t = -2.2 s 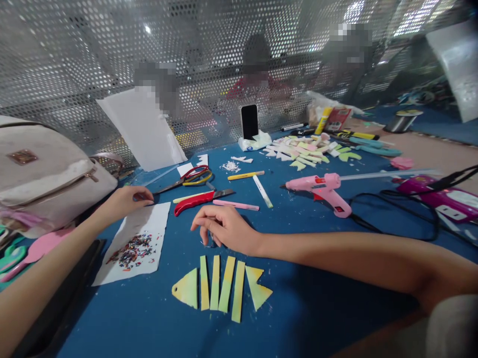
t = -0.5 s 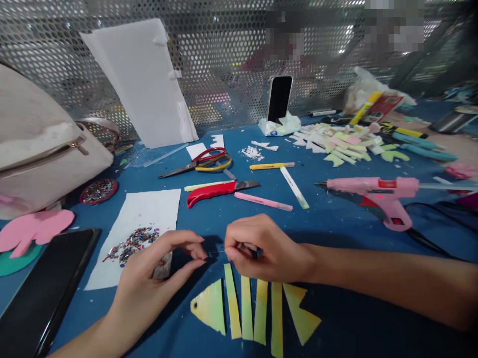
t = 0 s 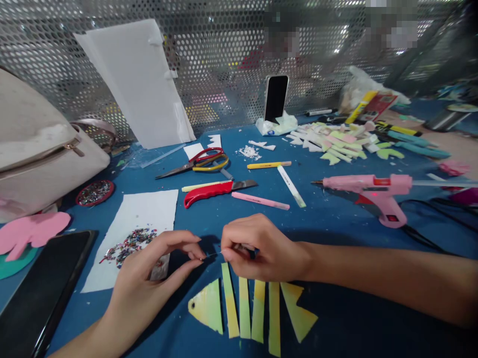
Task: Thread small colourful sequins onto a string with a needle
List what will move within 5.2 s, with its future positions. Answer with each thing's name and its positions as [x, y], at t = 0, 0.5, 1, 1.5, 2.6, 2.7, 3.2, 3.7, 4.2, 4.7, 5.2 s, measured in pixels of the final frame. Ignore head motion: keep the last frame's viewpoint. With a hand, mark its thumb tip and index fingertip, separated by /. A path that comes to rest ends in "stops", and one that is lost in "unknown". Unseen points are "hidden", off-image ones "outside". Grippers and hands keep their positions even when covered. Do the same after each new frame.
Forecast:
thin needle with string: [214, 255] [214, 253] [213, 256] [213, 261] [213, 261] [213, 262] [215, 257] [214, 258] [212, 258] [211, 259] [213, 269]
left hand: [195, 257]/[197, 244] [195, 256]/[197, 244] [193, 256]/[194, 244] [196, 262]/[206, 261] [192, 254]/[202, 260] [193, 255]/[203, 263] [194, 260]/[205, 265] [194, 259]/[205, 269] [195, 259]/[205, 272] [194, 260]/[202, 270] [205, 260]/[207, 268]
right hand: [225, 251]/[237, 260] [225, 251]/[235, 261] [225, 253]/[236, 263] [223, 258]/[240, 264] [226, 260]/[234, 269] [225, 259]/[234, 268] [223, 251]/[232, 259] [224, 253]/[235, 261] [224, 253]/[233, 261] [224, 252]/[234, 260] [218, 260]/[224, 270]

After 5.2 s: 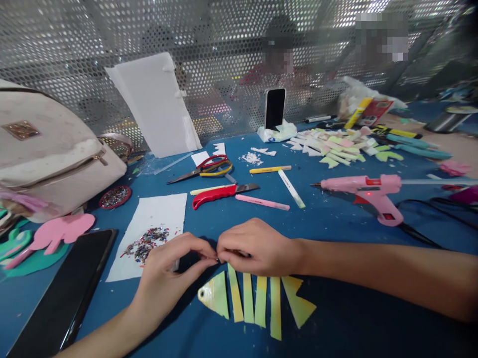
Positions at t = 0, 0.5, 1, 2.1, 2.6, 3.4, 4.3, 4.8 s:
thin needle with string: [219, 261] [214, 241] [198, 217] [206, 232] [205, 220] [202, 219] [201, 224] [202, 226]
left hand: [212, 253]/[214, 259] [200, 242]/[213, 241] [184, 215]/[184, 212] [193, 229]/[190, 234] [179, 223]/[178, 231] [172, 218]/[166, 222] [177, 219]/[172, 225] [181, 223]/[178, 230]
right hand: [223, 252]/[229, 262] [216, 248]/[215, 255] [216, 240]/[216, 244] [218, 231]/[218, 233] [224, 209]/[239, 226] [222, 210]/[237, 234] [220, 213]/[227, 232] [226, 220]/[216, 220]

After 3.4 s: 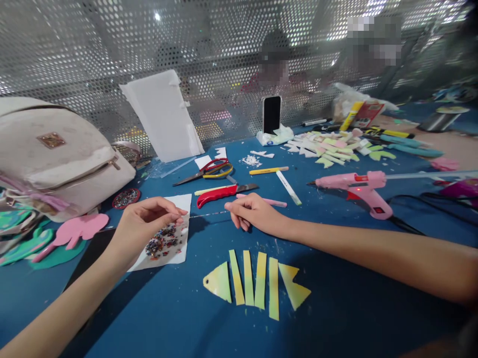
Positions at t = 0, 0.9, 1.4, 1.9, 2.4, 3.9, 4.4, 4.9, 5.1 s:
thin needle with string: [206, 215] [205, 219] [206, 221] [206, 226] [223, 251] [224, 216] [224, 216] [221, 223] [220, 231]
left hand: [180, 213]/[175, 218] [184, 214]/[180, 219] [188, 218]/[185, 224] [200, 240]/[209, 251] [212, 263]/[220, 267] [165, 219]/[163, 221] [164, 217]/[158, 220] [209, 242]/[206, 238] [206, 241]/[203, 231]
right hand: [224, 206]/[238, 228] [222, 209]/[229, 227] [228, 216]/[219, 217] [225, 224]/[214, 221] [223, 251]/[222, 255] [227, 194]/[228, 201] [226, 198]/[228, 204] [224, 221]/[226, 224] [224, 231]/[227, 233]

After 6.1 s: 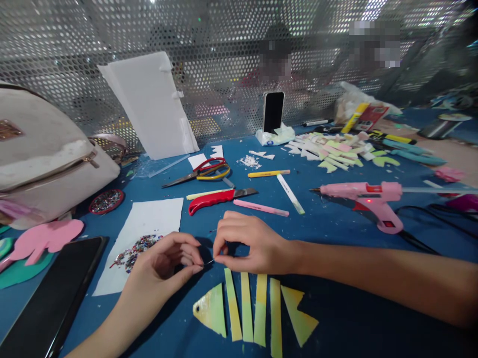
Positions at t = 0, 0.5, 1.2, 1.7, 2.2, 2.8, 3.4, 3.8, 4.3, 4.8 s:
thin needle with string: [209, 263] [211, 265] [213, 275] [219, 255] [217, 252] [216, 239] [216, 240] [216, 241] [217, 264] [218, 267]
left hand: [201, 262]/[200, 248] [199, 265]/[204, 262] [208, 269]/[207, 270] [206, 290]/[215, 305] [204, 288]/[215, 305] [157, 236]/[152, 238] [152, 231]/[148, 236] [165, 235]/[162, 238] [199, 269]/[193, 255] [203, 276]/[195, 258]
right hand: [216, 258]/[220, 259] [217, 259]/[220, 260] [216, 278]/[216, 275] [223, 258]/[224, 256] [221, 252]/[217, 253] [218, 236]/[219, 239] [217, 239]/[219, 241] [217, 238]/[218, 241] [228, 247]/[227, 249] [227, 250]/[228, 255]

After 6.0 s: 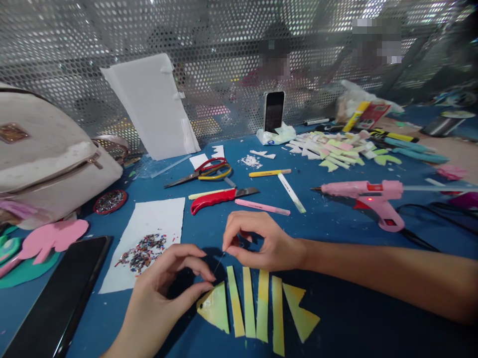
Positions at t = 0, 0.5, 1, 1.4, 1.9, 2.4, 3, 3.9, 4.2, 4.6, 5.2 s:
thin needle with string: [220, 263] [218, 264] [214, 257] [214, 258] [213, 260] [214, 262] [211, 269] [218, 271] [220, 271] [224, 277] [222, 275]
left hand: [207, 275]/[199, 256] [205, 272]/[202, 258] [203, 269]/[203, 259] [201, 268]/[204, 258] [203, 271]/[205, 264] [205, 268]/[204, 261] [206, 268]/[201, 264] [214, 269]/[210, 269] [216, 267]/[215, 274] [219, 274]/[220, 287] [214, 277]/[217, 288]
right hand: [228, 248]/[228, 254] [226, 256]/[225, 262] [227, 249]/[224, 255] [227, 248]/[223, 255] [224, 253]/[221, 259] [222, 256]/[220, 260] [219, 261]/[218, 265] [223, 265]/[224, 267] [226, 267]/[228, 267] [225, 270]/[225, 274] [224, 264]/[223, 274]

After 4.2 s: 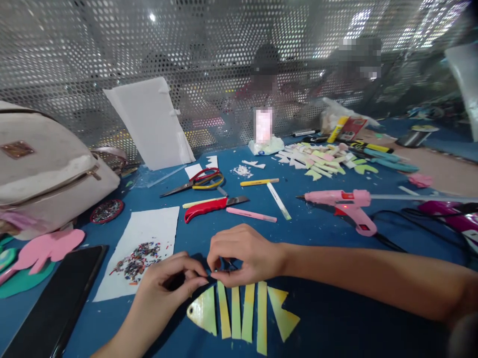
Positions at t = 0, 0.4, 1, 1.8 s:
left hand: [206, 273]/[205, 280] [209, 280]/[210, 292] [204, 282]/[206, 293] [199, 274]/[200, 281]
right hand: [215, 272]/[217, 273] [214, 275]/[214, 280] [213, 269]/[212, 279] [206, 274]/[206, 275]

